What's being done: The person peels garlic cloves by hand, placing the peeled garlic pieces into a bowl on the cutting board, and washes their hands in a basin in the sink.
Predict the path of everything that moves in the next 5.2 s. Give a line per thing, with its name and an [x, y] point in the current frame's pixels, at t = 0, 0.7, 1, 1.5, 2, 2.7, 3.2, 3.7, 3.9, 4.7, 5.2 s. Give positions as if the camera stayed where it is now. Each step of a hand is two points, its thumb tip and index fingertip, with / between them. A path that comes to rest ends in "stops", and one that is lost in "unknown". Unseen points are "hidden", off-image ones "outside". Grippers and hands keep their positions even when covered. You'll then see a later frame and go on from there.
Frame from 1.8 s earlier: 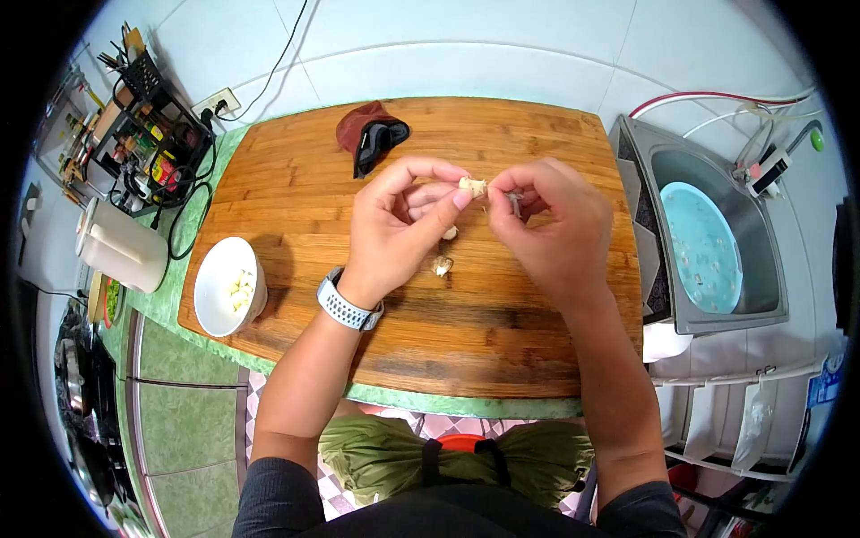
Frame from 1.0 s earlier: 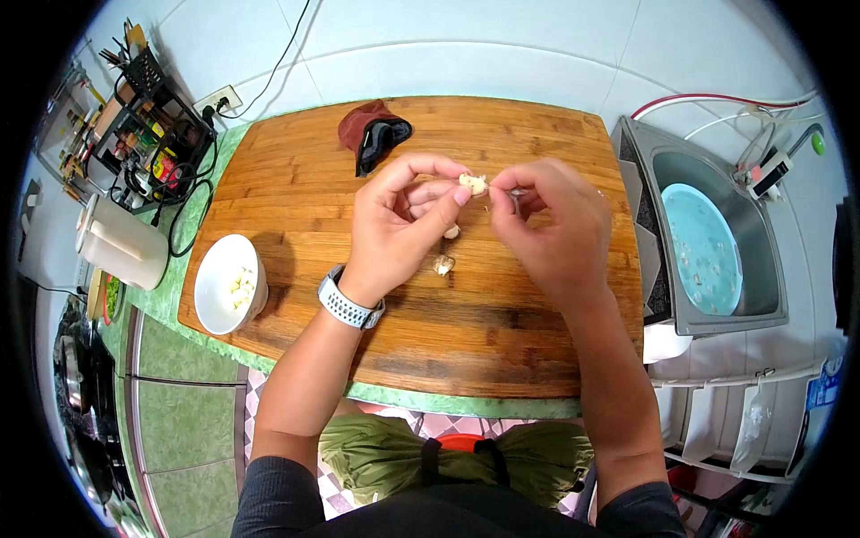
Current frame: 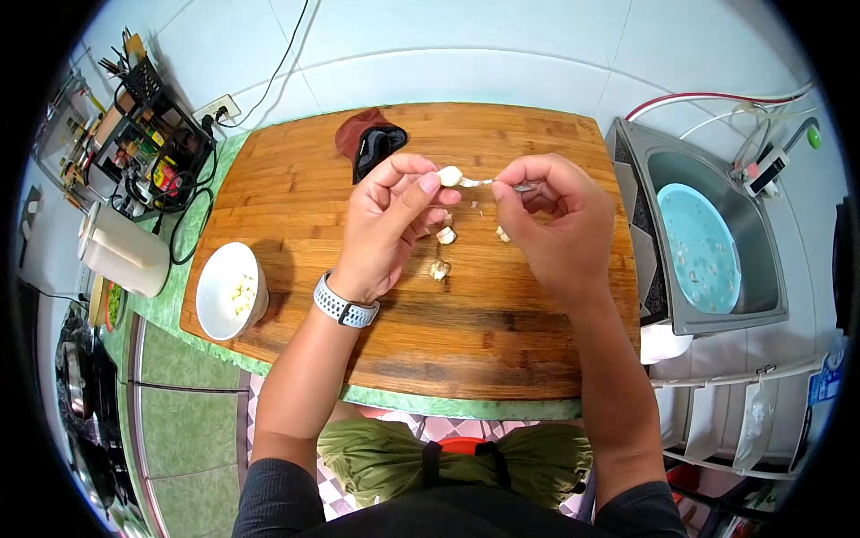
large garlic clove: [450, 176] [460, 181] [461, 191] [465, 197] [460, 193] [441, 186] [635, 189] [693, 234] [692, 227] hidden hidden
left hand: [425, 180]/[432, 167] [440, 182]/[442, 168] [447, 191]/[451, 176] [461, 209]/[462, 183] [451, 203]/[454, 181] [437, 193]/[441, 178] [635, 200]/[635, 152] [696, 238]/[693, 184] [691, 234]/[685, 183] [479, 330]/[472, 309] [474, 329]/[455, 296]
right hand: [497, 191]/[504, 183] [488, 191]/[495, 163] [477, 208]/[478, 183] [481, 201]/[486, 191] [534, 151]/[529, 150] [701, 278]/[696, 261] [731, 232]/[726, 213] [696, 242]/[688, 227] [699, 236]/[685, 227] [771, 223]/[784, 204] [761, 235]/[762, 230]

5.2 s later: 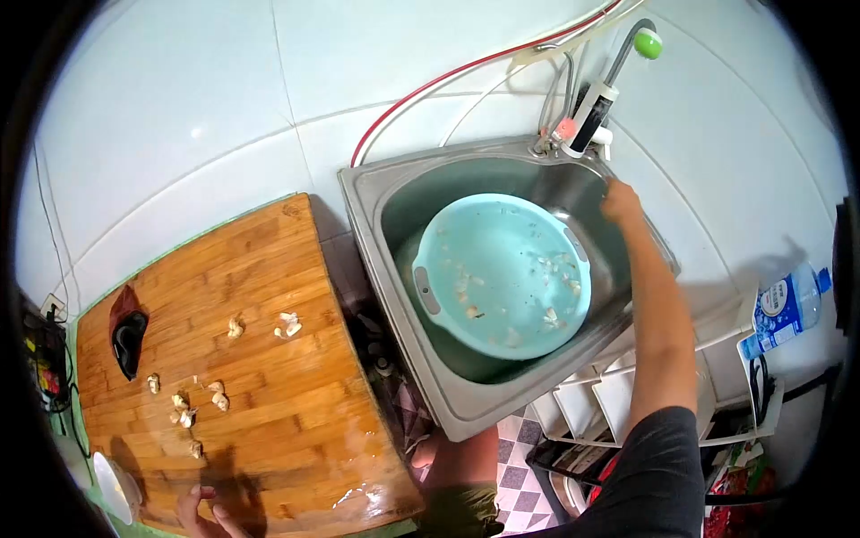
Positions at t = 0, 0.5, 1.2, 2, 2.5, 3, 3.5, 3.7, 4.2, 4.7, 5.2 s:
large garlic clove: hidden hidden hidden hidden hidden [93, 475] [108, 489] [113, 494] hidden hidden hidden
left hand: [219, 508]/[194, 486] [197, 504]/[179, 483] [200, 501]/[188, 484] [216, 507]/[207, 497] [217, 520]/[199, 514] [222, 519]/[207, 506] [233, 527]/[194, 503] [223, 532]/[188, 509] [215, 525]/[196, 508] unknown
right hand: [607, 195]/[606, 188] [584, 166]/[574, 159] [590, 166]/[585, 158] [653, 153]/[643, 140] [574, 148]/[578, 149] [98, 482]/[93, 472] [119, 494]/[112, 483] [111, 493]/[108, 487] unknown

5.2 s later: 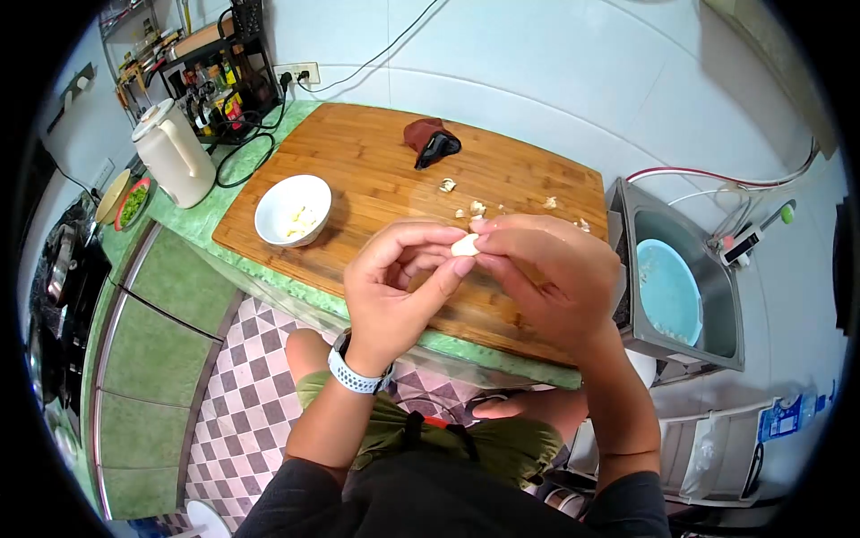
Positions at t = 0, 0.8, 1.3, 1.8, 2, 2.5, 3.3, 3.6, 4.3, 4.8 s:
large garlic clove: [465, 246] [464, 247] [456, 244] [311, 192] hidden hidden hidden hidden hidden hidden
left hand: [460, 265]/[452, 231] [457, 261]/[449, 233] [449, 257]/[442, 228] [308, 201]/[307, 187] [279, 205]/[277, 192] [325, 168]/[326, 150] [431, 143]/[440, 123] [469, 151]/[479, 134] [467, 176]/[476, 163] [445, 153]/[452, 140]
right hand: [486, 255]/[485, 240] [495, 256]/[503, 246] [479, 256]/[488, 246] [638, 228]/[641, 223] [683, 240]/[681, 239] [670, 285]/[669, 282] [676, 284]/[679, 280] [688, 257]/[689, 248] [609, 207]/[606, 195] [538, 195]/[537, 188]

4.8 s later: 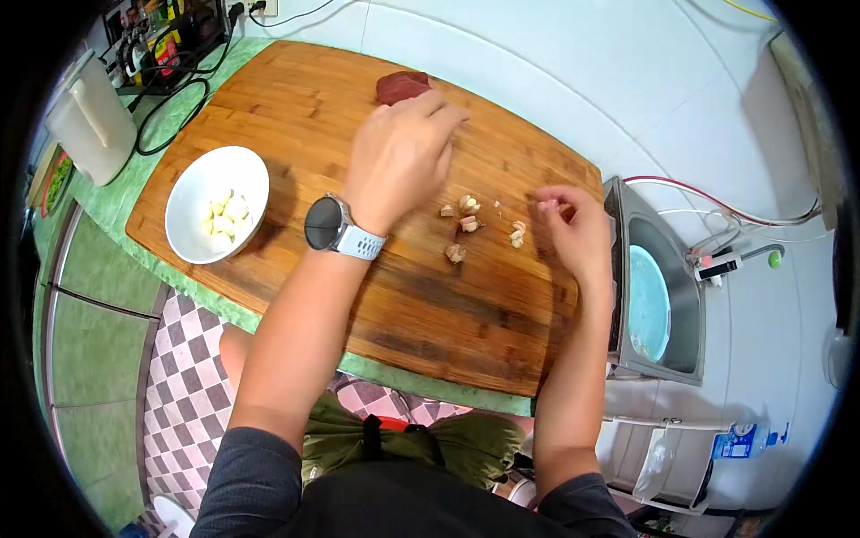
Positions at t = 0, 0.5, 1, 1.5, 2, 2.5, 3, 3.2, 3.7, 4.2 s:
small garlic clove: [519, 226] [520, 226] [524, 196] [549, 180] [549, 175] [553, 187] [547, 191] [548, 191] [548, 196] [549, 198]
left hand: [448, 132]/[462, 116] [496, 152]/[502, 142] [514, 189]/[513, 174] [542, 191]/[545, 177] [541, 185]/[541, 167] [541, 192]/[547, 175] [531, 194]/[543, 183] [534, 193]/[546, 180] [535, 197]/[549, 187] [543, 203]/[552, 188]
right hand: [552, 202]/[550, 191] [521, 227]/[521, 225] [529, 201]/[535, 175] [548, 194]/[582, 157] [560, 192]/[567, 181] [565, 205]/[572, 196] [557, 203]/[558, 197] [560, 203]/[559, 197] [555, 205]/[555, 202] [559, 206]/[561, 204]

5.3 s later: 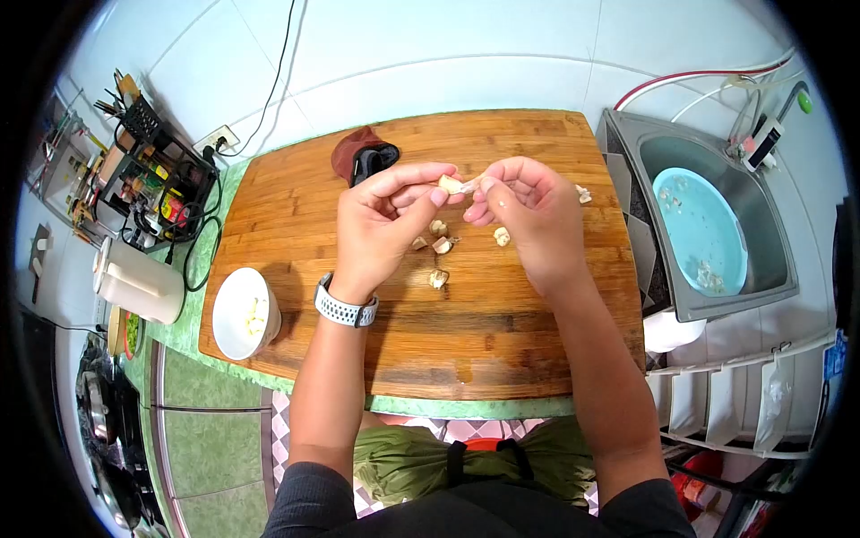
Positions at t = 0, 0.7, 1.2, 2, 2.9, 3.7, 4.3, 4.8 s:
left hand: [438, 193]/[443, 166] [446, 207]/[460, 180] [451, 206]/[457, 173] [450, 199]/[448, 162] [453, 196]/[451, 171] [458, 197]/[456, 170] [450, 190]/[456, 162] [450, 198]/[446, 173]
right hand: [482, 183]/[477, 184] [472, 201]/[476, 193] [471, 198]/[474, 191] [473, 190]/[473, 189] [486, 178]/[485, 171] [481, 189]/[479, 185] [478, 193]/[480, 184] [471, 199]/[474, 188]

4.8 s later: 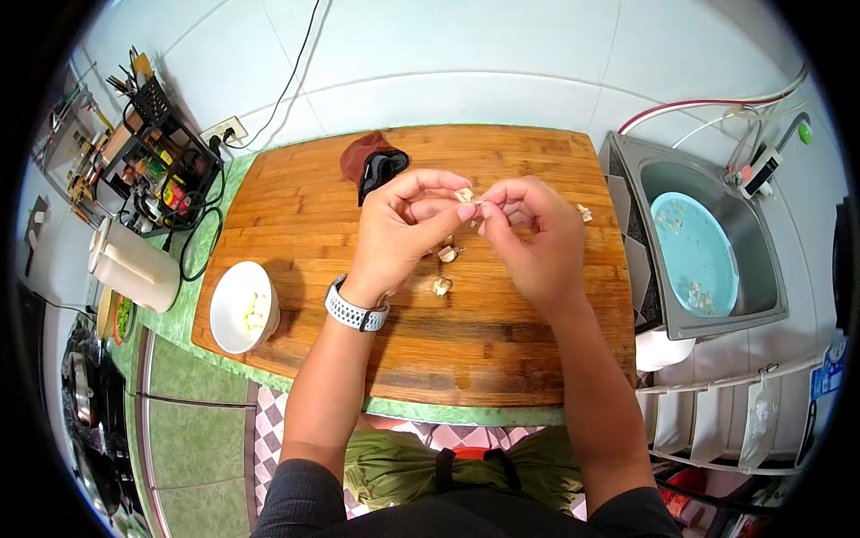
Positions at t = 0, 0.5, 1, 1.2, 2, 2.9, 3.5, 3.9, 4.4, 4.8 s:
small garlic clove: [465, 195] [458, 191] [453, 191] [419, 180] [230, 317] hidden hidden hidden hidden hidden
unpeeled garlic piece: hidden hidden hidden hidden hidden [398, 218] [456, 187] [465, 194] [486, 185] [489, 191]
small garlic piece: hidden hidden hidden hidden hidden hidden hidden [457, 193] [447, 194] [467, 232]
papery garlic skin: [480, 202] [484, 191] [511, 167] [520, 153] hidden hidden hidden hidden hidden hidden
left hand: [465, 209]/[462, 184] [460, 203]/[463, 172] [453, 205]/[456, 168] [416, 192]/[417, 159] [213, 305]/[217, 284] [395, 227]/[395, 208] [447, 189]/[450, 180] [455, 199]/[458, 189] [447, 197]/[451, 192] [468, 238]/[461, 220]
right hand: [484, 212]/[489, 201] [502, 195]/[501, 189] [527, 174]/[525, 170] [538, 163]/[539, 159] [721, 230]/[720, 214] [470, 193]/[454, 183] [460, 198]/[463, 182] [474, 199]/[472, 186] [488, 194]/[477, 188] [494, 189]/[489, 184]

